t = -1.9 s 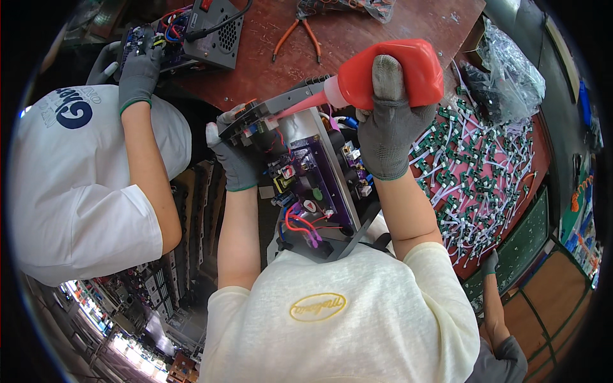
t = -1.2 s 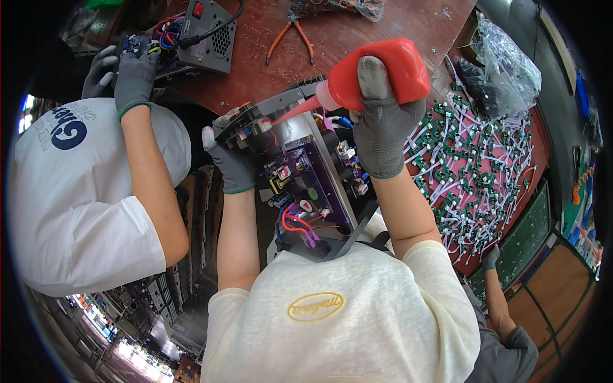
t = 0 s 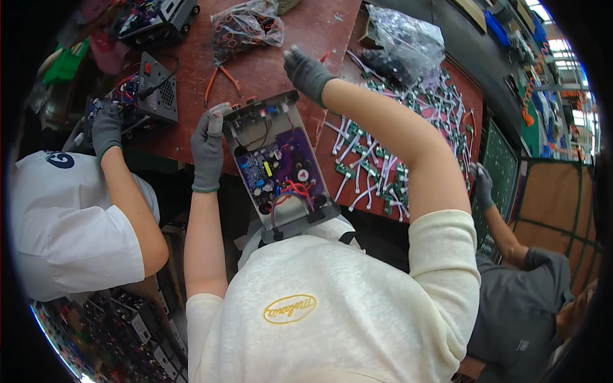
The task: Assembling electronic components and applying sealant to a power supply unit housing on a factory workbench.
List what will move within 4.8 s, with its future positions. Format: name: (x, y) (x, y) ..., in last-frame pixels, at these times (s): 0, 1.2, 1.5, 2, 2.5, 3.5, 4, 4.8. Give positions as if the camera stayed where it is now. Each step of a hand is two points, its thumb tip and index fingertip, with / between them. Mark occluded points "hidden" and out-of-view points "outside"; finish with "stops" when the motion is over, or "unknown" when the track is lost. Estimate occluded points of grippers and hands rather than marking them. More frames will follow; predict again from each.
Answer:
open power supply unit with purple circuit board: (276, 165) (370, 246) (399, 280) (436, 304) hidden hidden hidden hidden
left hand: (217, 115)/(226, 106) (379, 172)/(378, 164) (437, 239)/(442, 235) (456, 278)/(482, 239) (298, 208)/(296, 182) (236, 191)/(222, 178) (237, 186)/(223, 176) (234, 194)/(220, 185)
right hand: (304, 68)/(294, 62) (393, 298)/(404, 280) (412, 332)/(419, 317) (471, 315)/(478, 311) (460, 320)/(484, 295) (265, 77)/(267, 55) (241, 74)/(237, 55) (238, 98)/(232, 82)

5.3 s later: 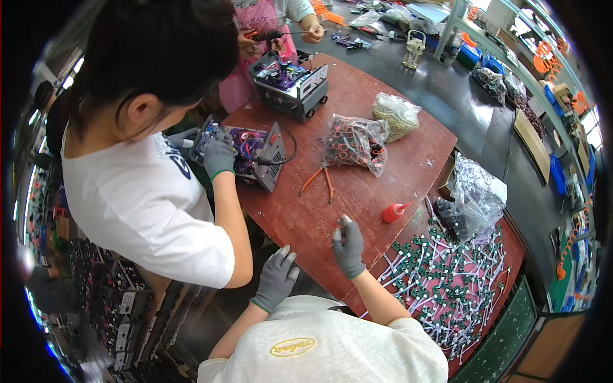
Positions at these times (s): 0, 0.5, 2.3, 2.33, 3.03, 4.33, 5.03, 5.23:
orange-handled cutting pliers: (321, 178) (321, 178) (320, 177) (320, 177) (363, 187) (403, 160) stops
left hand: (296, 270)/(293, 255) (302, 274)/(299, 259) (307, 283)/(304, 268) (307, 283)/(304, 269) (303, 284)/(302, 271) (299, 249)/(287, 235) (299, 265)/(290, 252) unknown
right hand: (339, 231)/(343, 217) (331, 241)/(331, 234) (331, 195)/(340, 190) (330, 193)/(339, 187) (356, 197)/(360, 201) (328, 204)/(332, 191) (322, 215)/(322, 207) (322, 215)/(322, 207)

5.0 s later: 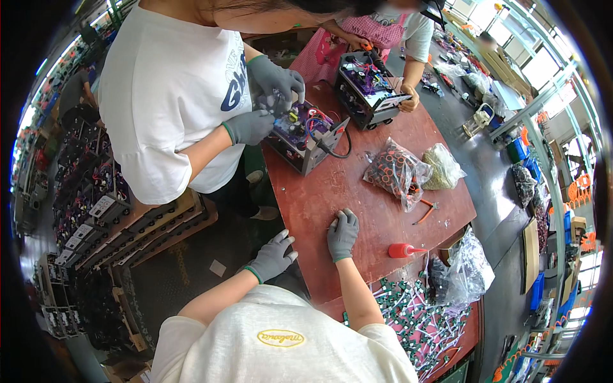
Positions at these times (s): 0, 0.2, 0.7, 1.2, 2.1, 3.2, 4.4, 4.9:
open power supply unit with purple circuit board: (302, 132) (302, 132) (302, 132) (302, 132) (302, 132) (302, 132) (331, 245) (322, 252)
right hand: (337, 220)/(341, 212) (337, 220)/(340, 212) (336, 220)/(339, 212) (335, 220)/(338, 213) (340, 218)/(342, 212) (342, 212)/(348, 204) (359, 292)/(367, 279) (329, 316)/(341, 305)

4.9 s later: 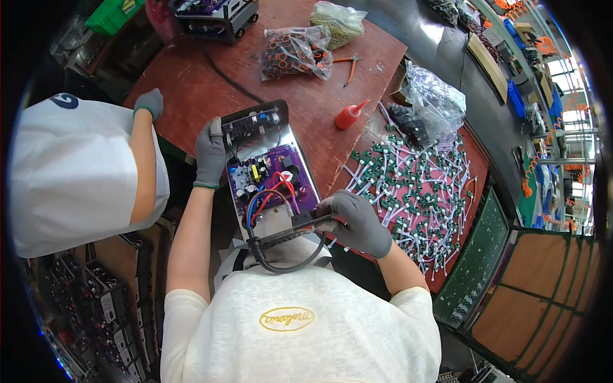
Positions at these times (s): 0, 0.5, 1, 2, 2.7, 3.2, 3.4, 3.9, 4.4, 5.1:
red sealant squeeze bottle: (349, 116) (349, 113) (387, 87) (384, 88) (288, 64) (286, 63) (285, 63) (282, 62) (281, 62) (306, 64)
open power supply unit with purple circuit board: (268, 174) (270, 176) (280, 181) (279, 189) stops
right hand: (318, 230)/(320, 211) (334, 134)/(331, 124) (391, 92)/(378, 79) (383, 76)/(372, 75) (261, 74)/(273, 57) (257, 75)/(272, 54) (255, 75)/(269, 54) (253, 74)/(265, 53) (252, 75)/(265, 53) (282, 65)/(294, 52)

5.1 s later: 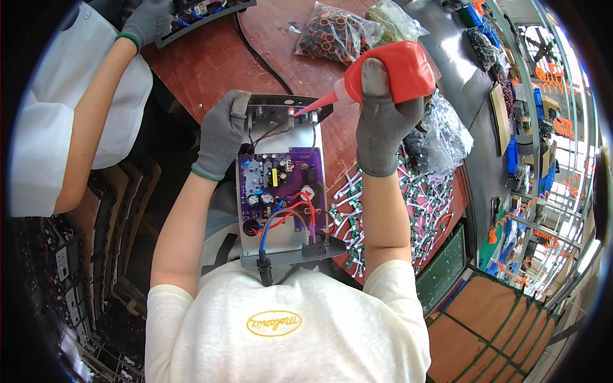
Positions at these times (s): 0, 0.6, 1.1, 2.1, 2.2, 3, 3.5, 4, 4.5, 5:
red sealant squeeze bottle: (385, 75) (354, 121) (347, 121) (403, 127) (398, 129) (389, 158) (406, 146) (391, 157) (391, 153) (392, 151)
open power supply unit with purple circuit board: (282, 182) (283, 181) (283, 181) (281, 179) (276, 179) (286, 189) (264, 195) stops
left hand: (244, 95)/(246, 98) (244, 96)/(243, 92) (245, 94)/(244, 92) (239, 98)/(238, 93) (228, 100)/(232, 98) (251, 96)/(277, 99) (202, 118)/(234, 111) (200, 122)/(234, 115) (202, 123)/(233, 116) (206, 125)/(236, 118)
right hand: (366, 66)/(383, 56) (312, 114)/(344, 104) (309, 114)/(337, 104) (418, 119)/(395, 124) (413, 123)/(390, 125) (399, 154)/(376, 148) (409, 137)/(386, 135) (384, 141)/(376, 137) (378, 139)/(380, 133) (368, 132)/(376, 130)

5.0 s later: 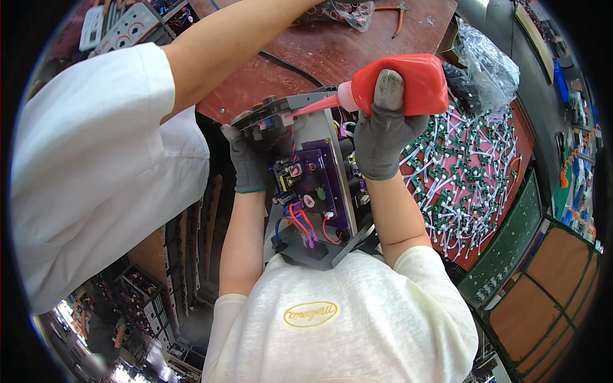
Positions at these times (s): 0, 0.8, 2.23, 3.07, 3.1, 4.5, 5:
red sealant squeeze bottle: (395, 86) (401, 86) (418, 45) (416, 60) stops
open power supply unit with purple circuit board: (305, 178) (304, 177) (331, 174) (308, 173) (310, 173) (336, 160) (369, 192)
left hand: (222, 127)/(255, 110) (219, 127)/(252, 112) (260, 106)/(282, 100) (230, 129)/(247, 117) (232, 127)/(249, 117) (288, 189)/(299, 194) (304, 211)/(317, 203)
right hand: (370, 76)/(383, 72) (383, 77)/(391, 70) (406, 49)/(403, 43) (307, 69)/(310, 59) (311, 65)/(313, 57) (389, 74)/(392, 87) (454, 135)/(449, 137)

